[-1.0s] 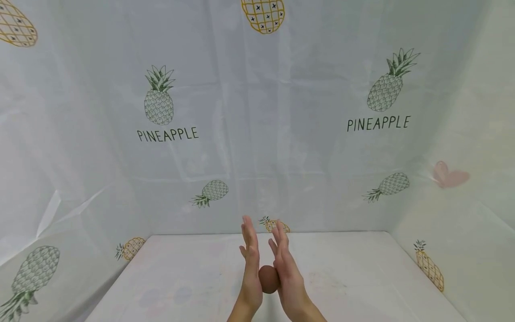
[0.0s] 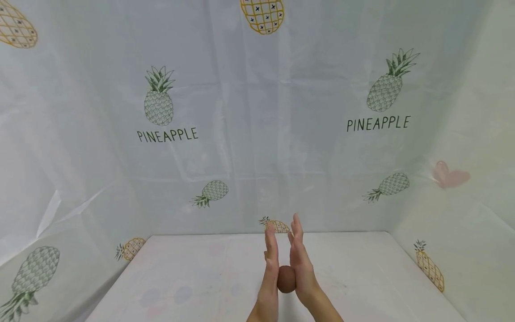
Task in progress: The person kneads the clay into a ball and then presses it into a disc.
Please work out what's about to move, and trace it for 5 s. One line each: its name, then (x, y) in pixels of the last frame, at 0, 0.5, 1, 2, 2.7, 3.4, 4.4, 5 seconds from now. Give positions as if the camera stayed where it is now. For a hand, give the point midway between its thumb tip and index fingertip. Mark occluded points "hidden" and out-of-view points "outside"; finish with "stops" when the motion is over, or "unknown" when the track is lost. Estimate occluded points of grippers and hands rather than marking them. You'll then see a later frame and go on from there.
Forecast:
brown clay: (286, 279) (264, 280) (261, 279) (296, 278) (267, 279) stops
left hand: (270, 245) (242, 233) (242, 233) (281, 250) (248, 234) (256, 237) (251, 235) (252, 234)
right hand: (299, 226) (275, 239) (277, 239) (316, 221) (279, 237) (290, 230) (281, 236) (284, 235)

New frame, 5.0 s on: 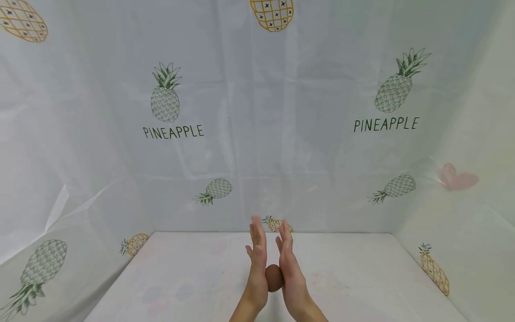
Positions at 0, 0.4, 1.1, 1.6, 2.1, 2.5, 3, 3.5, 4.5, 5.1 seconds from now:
brown clay: (274, 277) (285, 278) (273, 277) (294, 266) (319, 277) hidden hidden hidden hidden hidden
left hand: (257, 233) (267, 240) (252, 235) (254, 228) (275, 245) (282, 265) (283, 273) (284, 275) (292, 284) (285, 276)
right hand: (289, 235) (301, 228) (285, 234) (298, 226) (305, 245) (309, 267) (310, 282) (306, 276) (300, 275) (299, 273)

